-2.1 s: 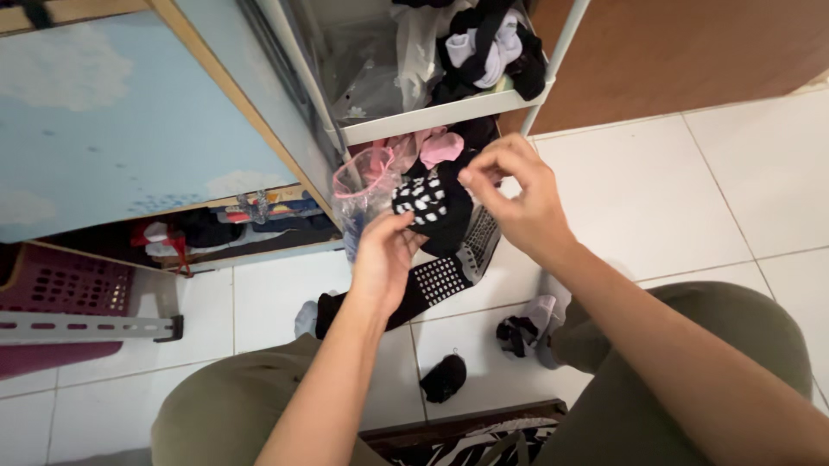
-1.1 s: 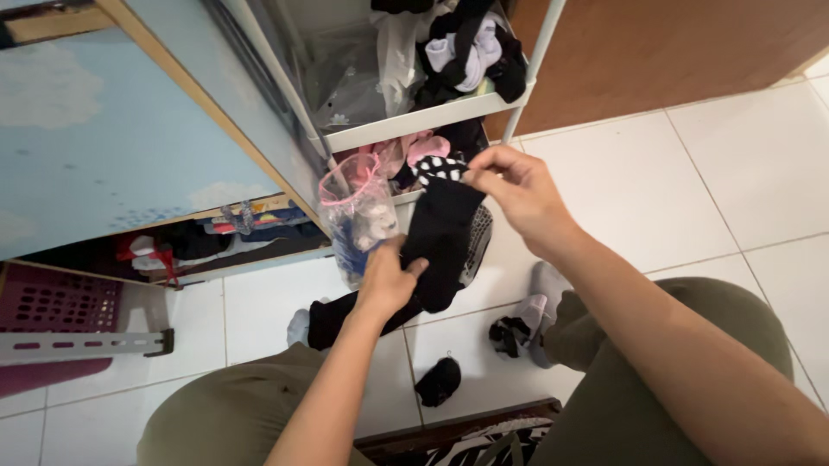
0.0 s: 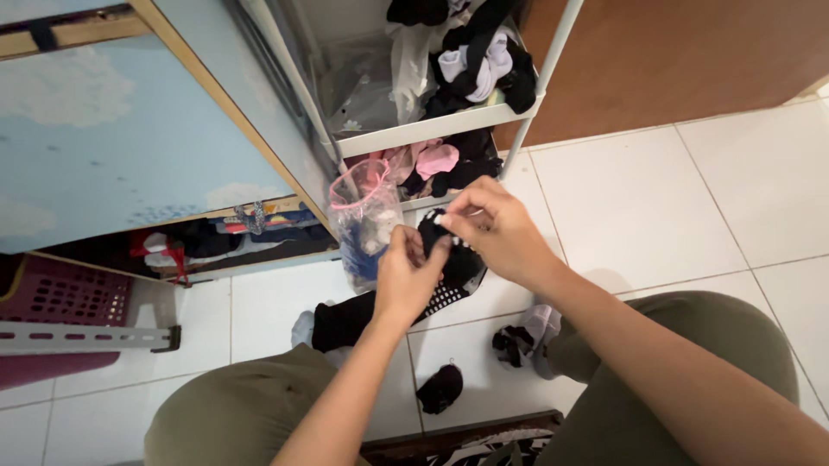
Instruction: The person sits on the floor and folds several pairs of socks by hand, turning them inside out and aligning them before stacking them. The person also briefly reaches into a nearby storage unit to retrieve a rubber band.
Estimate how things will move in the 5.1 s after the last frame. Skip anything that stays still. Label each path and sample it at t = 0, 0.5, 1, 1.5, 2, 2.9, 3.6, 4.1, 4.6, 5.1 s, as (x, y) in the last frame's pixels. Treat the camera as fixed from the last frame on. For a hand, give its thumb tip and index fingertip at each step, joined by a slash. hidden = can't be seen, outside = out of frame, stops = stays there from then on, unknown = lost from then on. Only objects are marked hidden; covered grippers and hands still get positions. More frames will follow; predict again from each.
long black sock with grey grip sole: (447, 246) (429, 234) (429, 232) (439, 240) (424, 226) (442, 239) (458, 231) (454, 229) (418, 232) (435, 225)
left hand: (443, 240)/(420, 246) (424, 239)/(410, 248) (407, 249)/(414, 230) (418, 267)/(429, 222) (407, 250)/(414, 219) (417, 270)/(411, 230) (404, 298)/(388, 261) (434, 250)/(413, 221) (413, 243)/(394, 224) (414, 227)/(404, 209)
right hand: (444, 220)/(450, 218) (446, 231)/(453, 222) (450, 208)/(459, 203) (451, 192)/(463, 180) (448, 193)/(452, 184) (458, 205)/(456, 200) (515, 150)/(518, 149) (500, 158)/(489, 125) (482, 177)/(489, 157) (483, 173)/(487, 167)

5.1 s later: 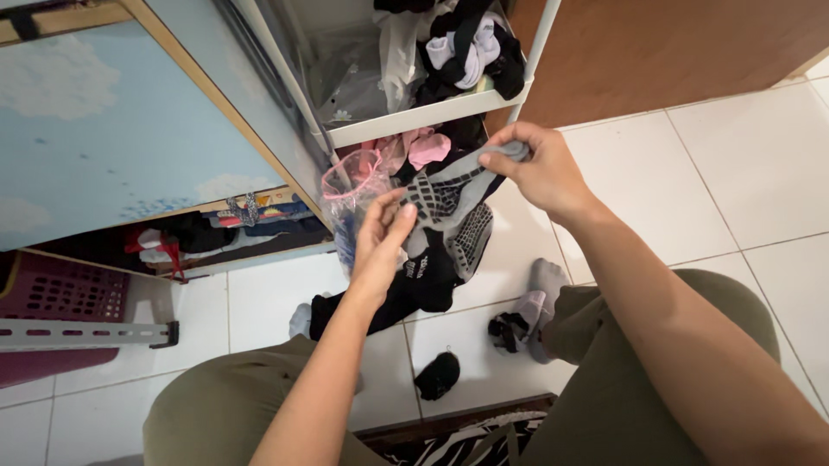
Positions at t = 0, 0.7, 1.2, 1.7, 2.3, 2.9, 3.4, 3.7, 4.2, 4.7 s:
long black sock with grey grip sole: (434, 214) (463, 235) (415, 255) (400, 260) (430, 265) (420, 271) (422, 270) (423, 263) (433, 238) (463, 200)
long black sock with grey grip sole: (395, 306) (395, 306) (395, 306) (395, 306) (395, 306) (395, 306) (432, 228) (432, 243) (431, 380) (472, 255)
left hand: (413, 216)/(404, 198) (437, 254)/(422, 202) (380, 258)/(369, 239) (361, 271)/(349, 248) (389, 287)/(376, 260) (394, 298)/(387, 267) (391, 298)/(383, 270) (393, 281)/(384, 253) (431, 249)/(425, 218) (463, 252)/(438, 183)
right hand: (482, 162)/(486, 156) (477, 152)/(474, 149) (468, 194)/(479, 188) (472, 206)/(472, 196) (468, 226)/(462, 219) (468, 227)/(461, 220) (471, 228)/(465, 221) (463, 212)/(460, 202) (451, 182)/(440, 172) (457, 152)/(452, 139)

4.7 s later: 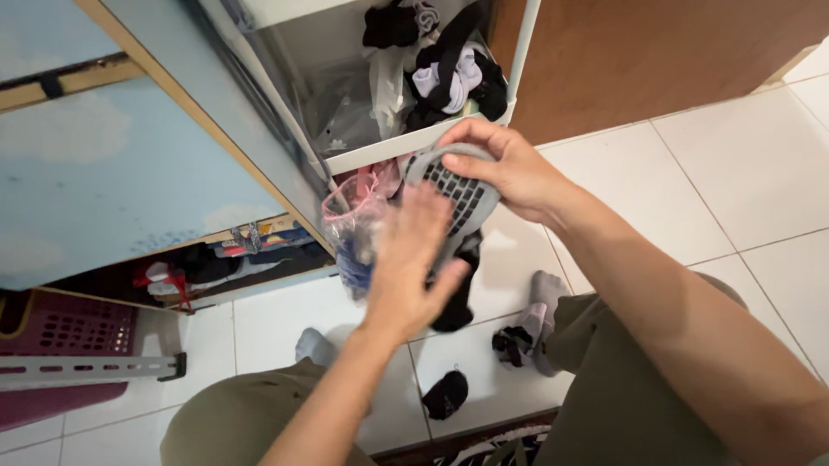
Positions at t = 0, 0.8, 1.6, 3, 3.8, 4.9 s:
long black sock with grey grip sole: (456, 207) (448, 277) (452, 259) (441, 245) (435, 229) (428, 247)
long black sock with grey grip sole: (460, 246) (445, 282) (446, 265) (453, 254) (444, 235) (431, 247)
left hand: (460, 259)/(433, 193) (430, 241)/(424, 228) (427, 272)/(415, 255) (417, 232)/(414, 263) (372, 216)/(460, 274) (431, 217)/(411, 211)
right hand: (450, 164)/(445, 152) (468, 235)/(464, 224) (449, 308)/(455, 283) (434, 209)/(440, 209) (448, 206)/(462, 195) (450, 214)/(441, 204)

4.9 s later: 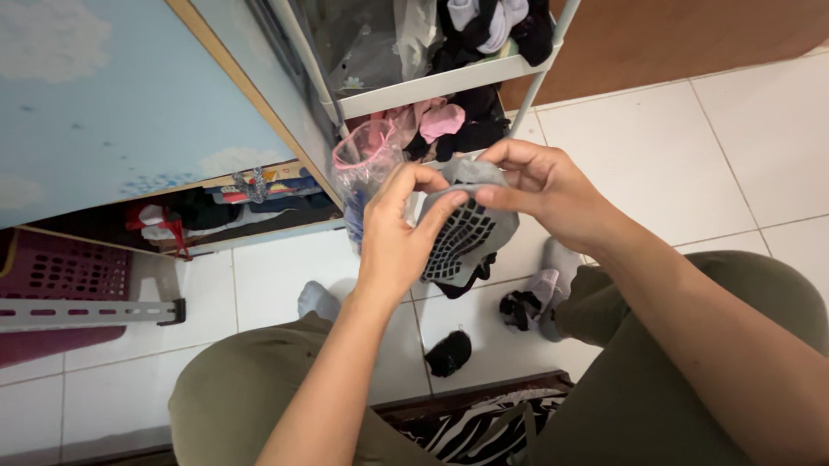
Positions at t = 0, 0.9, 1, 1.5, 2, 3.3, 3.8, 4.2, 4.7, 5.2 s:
long black sock with grey grip sole: (464, 233) (464, 212) (448, 231) (464, 224) (468, 242) (474, 205) (480, 235) (465, 239) (469, 239) (474, 217)
left hand: (463, 194)/(439, 185) (404, 173)/(447, 197) (404, 176)/(450, 194) (432, 173)/(413, 164) (456, 198)/(430, 145) (463, 193)/(428, 179) (482, 218)/(451, 159) (449, 191)/(429, 169) (459, 204)/(443, 184) (456, 204)/(441, 153)
right hand: (483, 190)/(472, 177) (482, 196)/(482, 185) (479, 246)/(451, 228) (483, 182)/(479, 151) (477, 204)/(471, 173) (479, 179)/(490, 154) (492, 165)/(490, 167) (471, 227)/(464, 178) (487, 212)/(482, 154) (506, 171)/(493, 128)

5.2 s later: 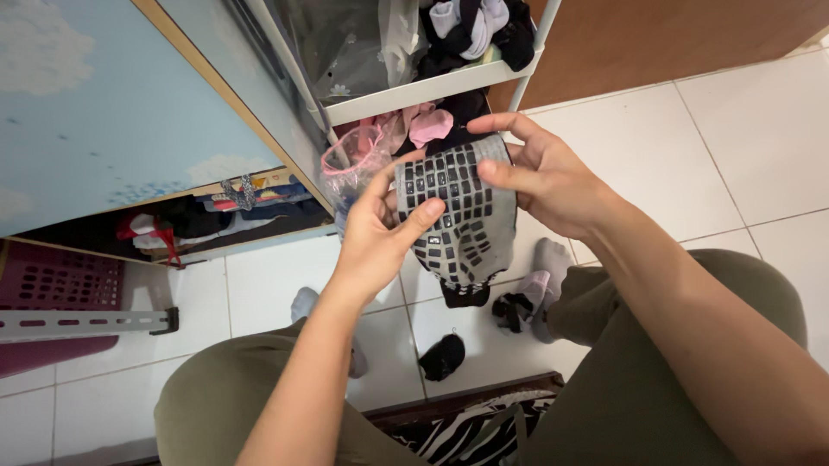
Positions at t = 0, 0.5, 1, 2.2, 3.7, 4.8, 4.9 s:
long black sock with grey grip sole: (457, 217) (447, 225) (452, 211) (442, 177) (455, 190) (425, 192) (424, 193)
long black sock with grey grip sole: (457, 223) (447, 232) (452, 219) (442, 180) (455, 193) (426, 195) (424, 195)
left hand: (438, 205)/(424, 156) (419, 189)/(413, 164) (447, 221)/(425, 166) (393, 175)/(435, 179) (447, 214)/(399, 157) (400, 183)/(412, 179) (403, 183)/(402, 172)
right hand: (486, 171)/(474, 131) (458, 243)/(436, 171) (476, 197)/(472, 170) (476, 165)/(478, 161) (477, 167)/(471, 139) (445, 179)/(446, 171) (442, 179)/(443, 175)

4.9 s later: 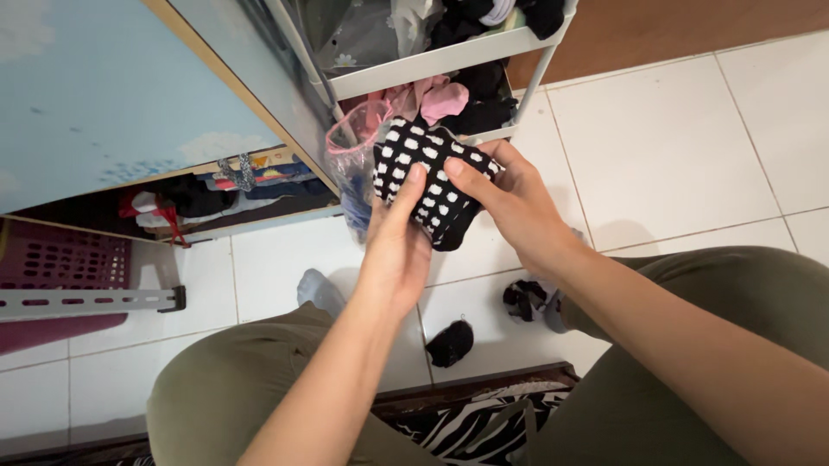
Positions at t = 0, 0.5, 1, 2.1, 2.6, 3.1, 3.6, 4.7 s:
long black sock with grey grip sole: (434, 181) (453, 191) (462, 190) (475, 210) (452, 194) (470, 197) (478, 135) (452, 193)
long black sock with grey grip sole: (434, 184) (455, 197) (465, 193) (478, 213) (456, 201) (470, 200) (477, 138) (452, 193)
left hand: (410, 171)/(410, 157) (437, 180)/(408, 168) (437, 180)/(413, 192) (478, 240)/(409, 118) (458, 191)/(398, 143) (466, 214)/(431, 149) (431, 174)/(487, 199) (382, 164)/(428, 160)
right hand: (455, 166)/(456, 161) (488, 138)/(493, 132) (498, 122)/(493, 140) (496, 133)/(468, 151) (456, 225)/(465, 103) (490, 176)/(482, 109) (470, 162)/(523, 92) (483, 164)/(465, 165)

